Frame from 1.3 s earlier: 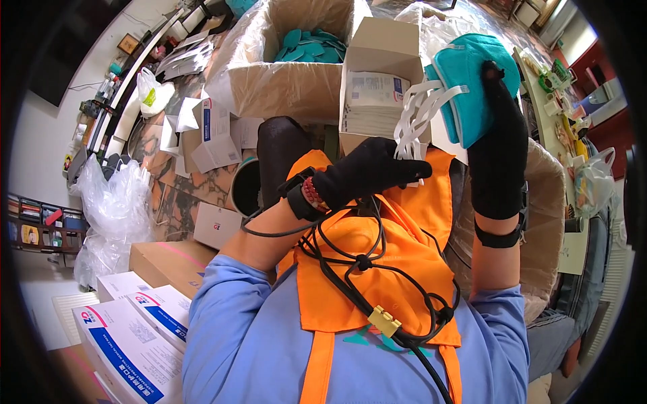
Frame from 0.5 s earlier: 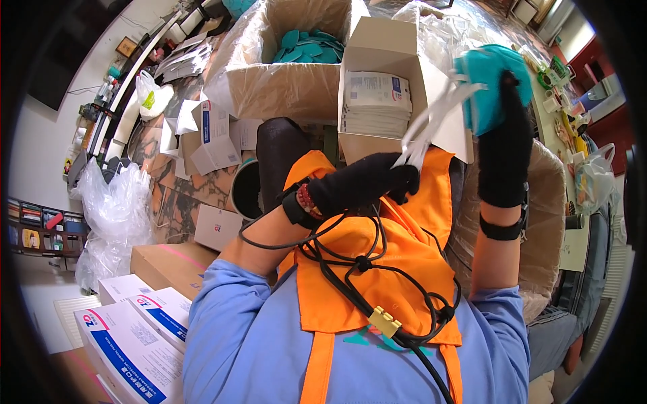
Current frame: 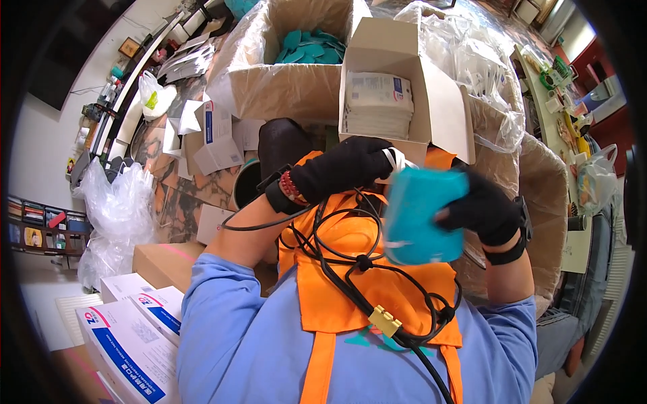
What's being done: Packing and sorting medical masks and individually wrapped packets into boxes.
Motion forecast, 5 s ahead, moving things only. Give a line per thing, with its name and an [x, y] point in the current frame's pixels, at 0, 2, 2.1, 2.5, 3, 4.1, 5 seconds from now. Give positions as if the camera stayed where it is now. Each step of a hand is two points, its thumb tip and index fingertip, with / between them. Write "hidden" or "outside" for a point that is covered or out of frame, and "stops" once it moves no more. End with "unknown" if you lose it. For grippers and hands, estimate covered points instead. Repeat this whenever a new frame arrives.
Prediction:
stack of teal masks: [425, 215] [466, 143] [462, 141] [431, 137] [380, 151] [379, 180] [339, 119]
bunch of white elastic straps: hidden hidden hidden hidden [422, 120] [394, 148] [366, 157]
left hand: [387, 170]/[397, 162] [249, 165]/[248, 156] [247, 156]/[245, 149] [410, 151]/[408, 144] [377, 153]/[367, 123] [386, 128]/[376, 127] [336, 78]/[334, 78]
right hand: [446, 201]/[436, 181] [482, 135]/[468, 127] [481, 134]/[466, 126] [455, 124]/[436, 131] [464, 130]/[472, 114] [404, 157]/[406, 151] [374, 210]/[381, 198]

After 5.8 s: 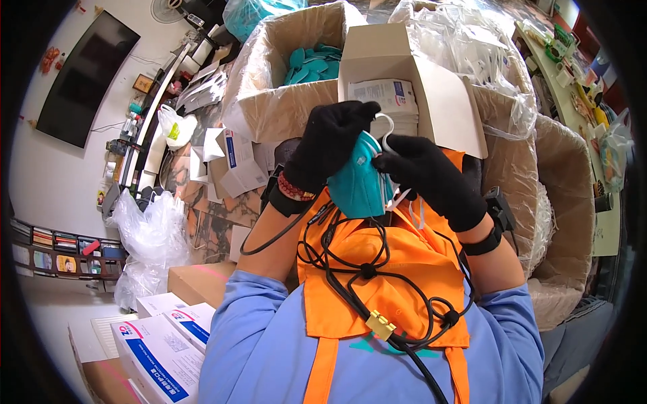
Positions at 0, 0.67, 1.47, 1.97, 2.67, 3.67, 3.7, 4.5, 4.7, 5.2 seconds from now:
stack of teal masks: [359, 179] [325, 164] [359, 163] [368, 154] [372, 175] [391, 144] [391, 146] [386, 176] [385, 181] [378, 179]
bunch of white elastic straps: [396, 192] [386, 180] [398, 140] [403, 136] [406, 141] [429, 128] [424, 129] [402, 137] [398, 137] [407, 121]
left hand: [369, 111]/[371, 115] [315, 100]/[321, 118] [333, 112]/[357, 130] [352, 139]/[345, 136] [341, 138]/[346, 138] [364, 113]/[355, 101] [365, 109]/[356, 99] [384, 160]/[383, 139] [380, 143]/[369, 146] [376, 133]/[376, 131]
right hand: [379, 158]/[377, 164] [379, 200]/[375, 195] [385, 161]/[397, 147] [388, 155]/[403, 142] [391, 159]/[393, 146] [418, 142]/[424, 131] [414, 144]/[420, 132] [399, 150]/[404, 136] [395, 151]/[401, 136] [399, 133]/[393, 129]

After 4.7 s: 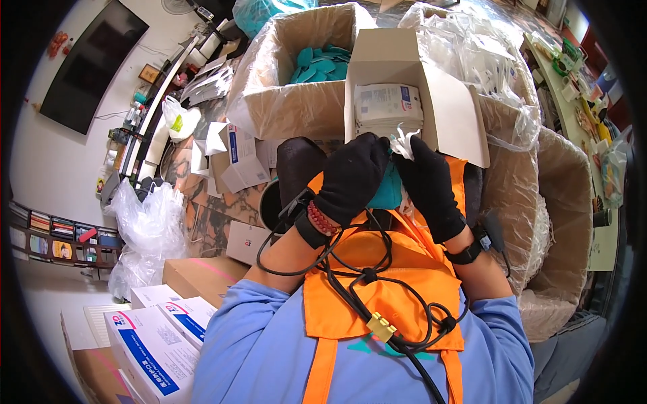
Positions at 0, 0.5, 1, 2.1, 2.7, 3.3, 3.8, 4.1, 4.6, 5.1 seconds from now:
stack of teal masks: [387, 185] [381, 183] [309, 145] [360, 178] [370, 126] [331, 76] [313, 70] [289, 50] hidden hidden
bunch of white elastic straps: [402, 142] [413, 127] [405, 171] [389, 145] [359, 172] [619, 159] hidden hidden hidden hidden
left hand: [384, 147]/[374, 150] [382, 137]/[381, 135] [294, 108]/[295, 102] [360, 145]/[364, 116] [348, 134]/[338, 113] [315, 83]/[323, 80] [288, 83]/[293, 87] [283, 54]/[289, 64] [381, 114]/[389, 90] [368, 102]/[373, 93]
right hand: [399, 155]/[405, 141] [405, 138]/[399, 134] [383, 183]/[385, 182] [387, 149]/[375, 146] [362, 158]/[368, 142] [618, 171]/[626, 166] [581, 195]/[581, 187] [568, 183]/[567, 188] [458, 137]/[456, 125] [419, 148]/[417, 137]

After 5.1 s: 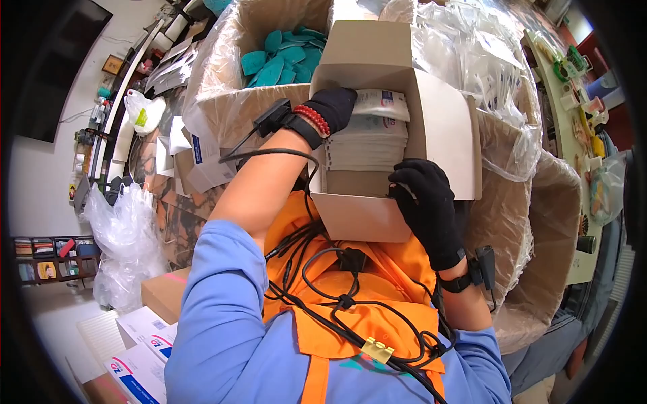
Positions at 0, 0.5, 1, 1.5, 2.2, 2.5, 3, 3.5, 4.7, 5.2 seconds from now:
wrapped mask packet: [378, 104] [356, 151] [354, 174] [360, 177] [355, 177] [347, 169] [369, 191] [369, 191] hidden hidden
wrapped mask packet: [372, 126] [372, 126] [372, 126] [372, 126] [372, 126] [372, 126] [349, 124] [337, 111] [354, 172] [327, 160]
left hand: [344, 110]/[351, 97] [349, 132]/[353, 113] [354, 142]/[357, 139] [361, 142]/[370, 128] [328, 97]/[322, 96] [329, 98]/[315, 85] [330, 132]/[331, 114] [325, 132]/[324, 114] [355, 127]/[358, 110] [295, 97]/[295, 90]
right hand: [401, 190]/[400, 179] [377, 133]/[379, 116] [358, 150]/[359, 143] [371, 158]/[370, 157] [367, 209]/[377, 202] [353, 184]/[351, 178] [367, 137]/[360, 111] [375, 113]/[371, 105] [356, 136]/[358, 139] [348, 186]/[350, 180]

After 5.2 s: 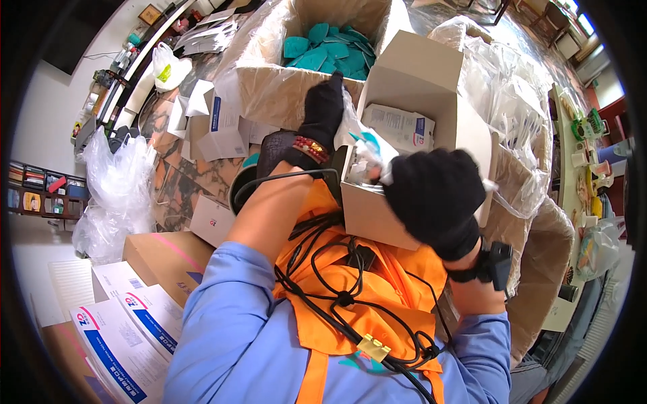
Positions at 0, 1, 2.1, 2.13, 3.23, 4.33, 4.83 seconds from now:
wrapped mask packet: [372, 149] [389, 181] hidden hidden hidden hidden hidden
wrapped mask packet: [399, 127] [389, 133] [391, 162] [390, 162] [369, 181] [394, 181] [394, 181]
wrapped mask packet: hidden hidden hidden hidden [392, 127] [404, 128] [402, 154]
left hand: [341, 86]/[341, 80] [368, 114]/[369, 110] [398, 121]/[397, 126] [399, 121]/[397, 127] [358, 99]/[354, 89] [390, 109]/[382, 85] [401, 115]/[398, 115]
right hand: [393, 176]/[397, 172] [393, 145]/[391, 117] [395, 144]/[397, 143] [394, 145]/[398, 144] [370, 186]/[366, 176] [425, 117]/[419, 105] [398, 130]/[393, 127]

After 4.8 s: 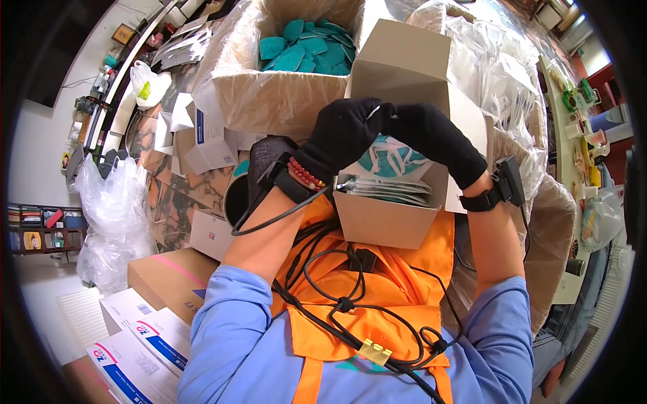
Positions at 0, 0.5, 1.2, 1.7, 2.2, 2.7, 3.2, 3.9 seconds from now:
wrapped mask packet: [390, 155] [378, 161] [383, 118] [391, 142] [397, 160] [401, 175] hidden hidden
wrapped mask packet: hidden hidden [382, 136] [382, 136] [378, 128] [373, 100] [388, 152] [383, 173]
left hand: [386, 111]/[382, 111] [382, 122]/[391, 105] [335, 61]/[315, 58] [388, 155]/[392, 145] [379, 183]/[381, 179] [392, 151]/[390, 134] [382, 106]/[379, 102] [383, 116]/[387, 103]
right hand: [384, 127]/[379, 124] [390, 141]/[390, 141] [402, 98]/[405, 94] [366, 178]/[357, 170] [377, 147]/[376, 126] [396, 105]/[393, 89] [395, 123]/[394, 111] [392, 131]/[397, 130]

